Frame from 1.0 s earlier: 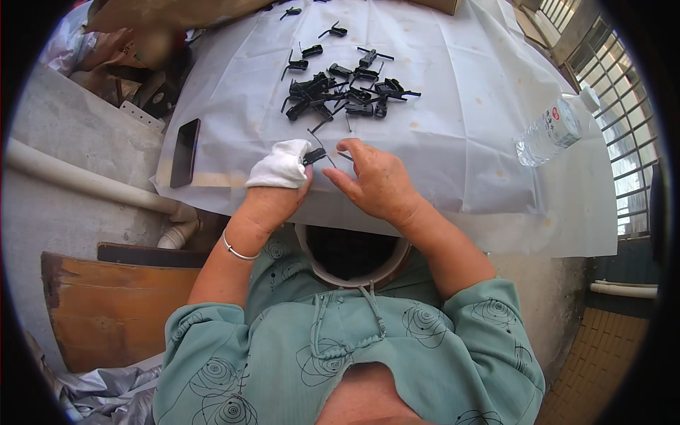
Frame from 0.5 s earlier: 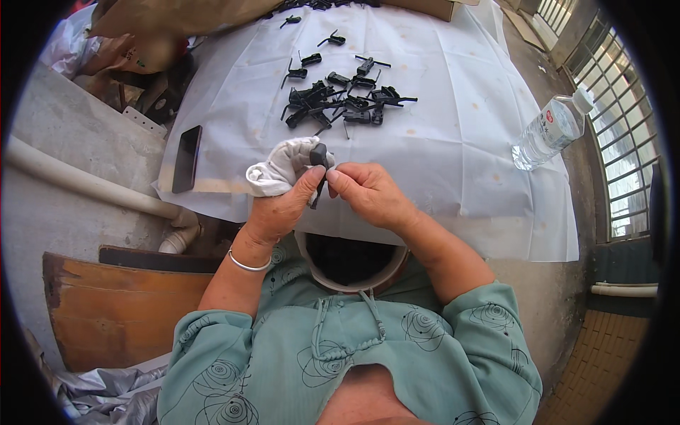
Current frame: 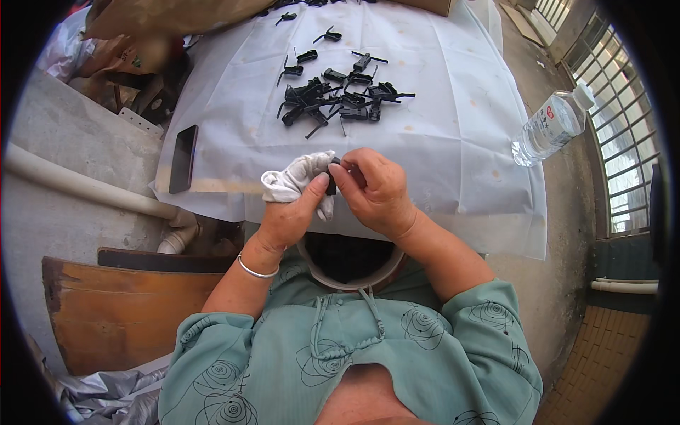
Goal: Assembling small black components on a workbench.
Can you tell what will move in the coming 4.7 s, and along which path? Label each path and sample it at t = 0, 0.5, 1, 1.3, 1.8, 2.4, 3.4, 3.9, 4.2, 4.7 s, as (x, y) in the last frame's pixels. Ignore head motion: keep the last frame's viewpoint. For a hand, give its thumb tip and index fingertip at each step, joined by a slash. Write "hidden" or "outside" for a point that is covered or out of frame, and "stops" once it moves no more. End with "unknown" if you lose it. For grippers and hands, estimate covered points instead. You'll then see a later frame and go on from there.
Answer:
black plastic clip with thin stems: (331, 175) (324, 172) (306, 154) (323, 169) (327, 184) hidden hidden hidden hidden hidden
black plastic clip with thin stems: hidden hidden hidden hidden hidden (323, 111) (326, 171) (302, 151) (324, 168) (315, 186)
slim metal trimming tool: hidden hidden (349, 171) (353, 168) (360, 157) (368, 146) (355, 160) (349, 168) (353, 167) (343, 171)
left hand: (326, 175)/(327, 157) (325, 179)/(326, 156) (312, 164)/(315, 142) (324, 178)/(332, 155) (327, 191)/(332, 170) (324, 120)/(320, 100) (329, 178)/(331, 158) (307, 156)/(308, 134) (328, 177)/(336, 153) (321, 197)/(323, 173)
right hand: (333, 170)/(344, 167) (329, 174)/(331, 186) (337, 176)/(339, 174) (335, 174)/(340, 178) (337, 183)/(347, 195) (352, 150)/(358, 149) (332, 169)/(336, 181) (338, 175)/(342, 173) (334, 173)/(343, 178) (321, 188)/(331, 197)

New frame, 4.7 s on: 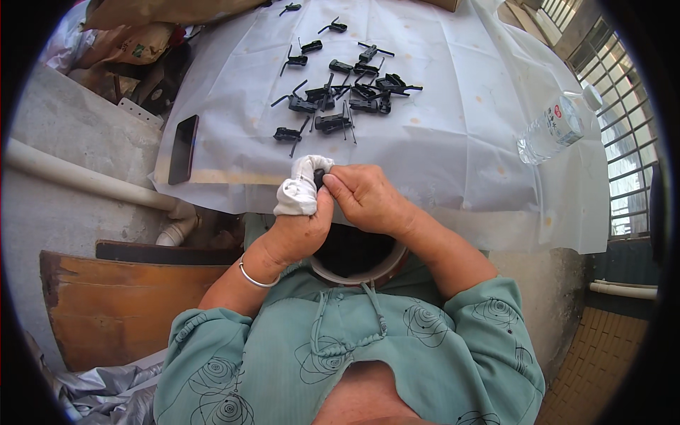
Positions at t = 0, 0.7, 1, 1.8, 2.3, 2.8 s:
black plastic clip with thin stems: (287, 134) (287, 138) (309, 142) (327, 165) (307, 142) (325, 163)
slim metal trimming tool: (349, 163) (335, 170) (329, 173) (344, 168) (353, 165) (356, 162)
left hand: (326, 189)/(328, 165) (291, 129)/(286, 126) (311, 143)/(304, 131) (331, 175)/(331, 152) (313, 150)/(314, 126) (329, 175)/(340, 155)
right hand: (326, 180)/(335, 189) (342, 159)/(356, 171) (326, 174)/(336, 168) (332, 164)/(338, 179) (340, 172)/(341, 168) (338, 167)/(349, 173)

